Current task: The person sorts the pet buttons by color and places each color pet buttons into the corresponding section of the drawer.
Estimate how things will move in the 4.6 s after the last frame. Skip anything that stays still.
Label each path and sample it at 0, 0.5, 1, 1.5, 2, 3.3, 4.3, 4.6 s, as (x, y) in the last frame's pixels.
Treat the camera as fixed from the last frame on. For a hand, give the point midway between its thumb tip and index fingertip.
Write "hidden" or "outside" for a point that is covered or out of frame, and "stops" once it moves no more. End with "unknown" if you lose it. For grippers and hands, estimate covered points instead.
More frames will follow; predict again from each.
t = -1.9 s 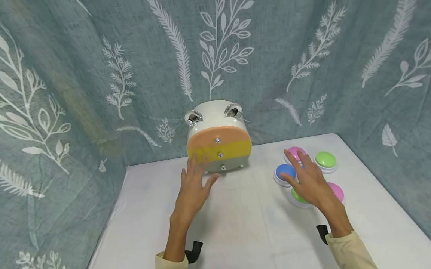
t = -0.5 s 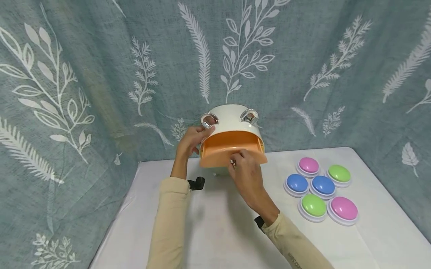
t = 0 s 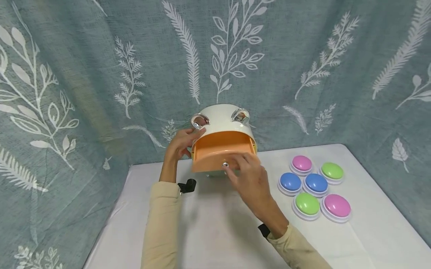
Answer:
blue pet button: (290, 183) (290, 183) (285, 181) (284, 152) (221, 137) (204, 152) (208, 152) (208, 152)
right hand: (220, 161) (277, 170) (273, 180) (271, 150) (210, 135) (197, 143) (299, 177) (298, 177)

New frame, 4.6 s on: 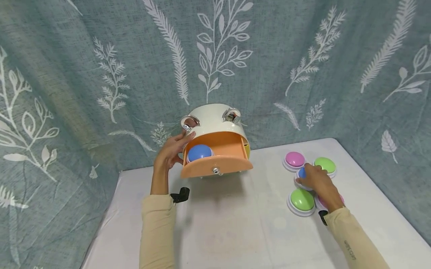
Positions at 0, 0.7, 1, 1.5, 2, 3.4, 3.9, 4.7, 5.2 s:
orange drawer: (217, 162) (217, 162) (217, 162) (217, 162) (217, 162) (214, 141) stops
yellow drawer: hidden hidden hidden hidden hidden (213, 159) (213, 159) (217, 168) (219, 172)
blue pet button: (304, 176) (256, 140) (233, 141) (227, 148) (225, 150) hidden hidden hidden hidden
right hand: (291, 175) (242, 136) (221, 138) (216, 149) (223, 148) (205, 146) (207, 151) (208, 173) (209, 182)

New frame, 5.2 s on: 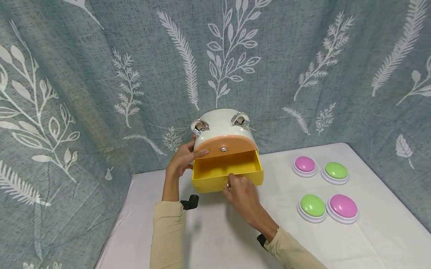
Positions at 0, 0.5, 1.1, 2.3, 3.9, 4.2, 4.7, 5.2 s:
pink pet button: (304, 164) (304, 164) (303, 164) (252, 153) (211, 173) stops
right hand: (218, 185) (219, 186) (288, 161) (239, 150) (210, 164) (279, 147) unknown

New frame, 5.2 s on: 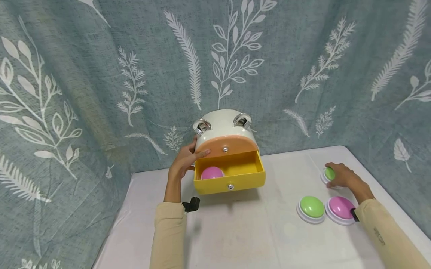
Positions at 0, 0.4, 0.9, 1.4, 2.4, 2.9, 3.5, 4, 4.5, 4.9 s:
yellow drawer: (230, 177) (230, 177) (230, 177) (230, 177) (230, 177) (230, 177) (230, 177) (229, 173) (227, 161) (227, 163)
pink pet button: (341, 209) (341, 209) hidden hidden (242, 162) (239, 170) (241, 167) (241, 167) hidden hidden

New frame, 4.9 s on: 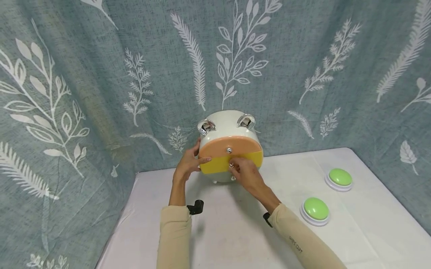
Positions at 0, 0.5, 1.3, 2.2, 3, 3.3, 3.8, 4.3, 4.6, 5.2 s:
gray-green drawer: (227, 177) (229, 176) (235, 190) stops
green pet button: (315, 210) (315, 210) (315, 210) hidden (273, 180) (239, 179) (225, 183) (225, 182) (229, 183) (230, 181)
right hand: (221, 167) (221, 179) (223, 206) unknown

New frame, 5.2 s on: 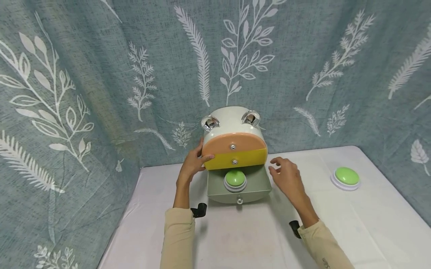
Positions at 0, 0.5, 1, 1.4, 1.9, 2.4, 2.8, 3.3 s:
green pet button: (346, 178) (343, 177) (341, 176) (341, 175) (307, 164) (254, 177) (248, 181) (244, 184)
right hand: (260, 164) (316, 164) (328, 175) (329, 173) (292, 164) (242, 177) (237, 181) (236, 181)

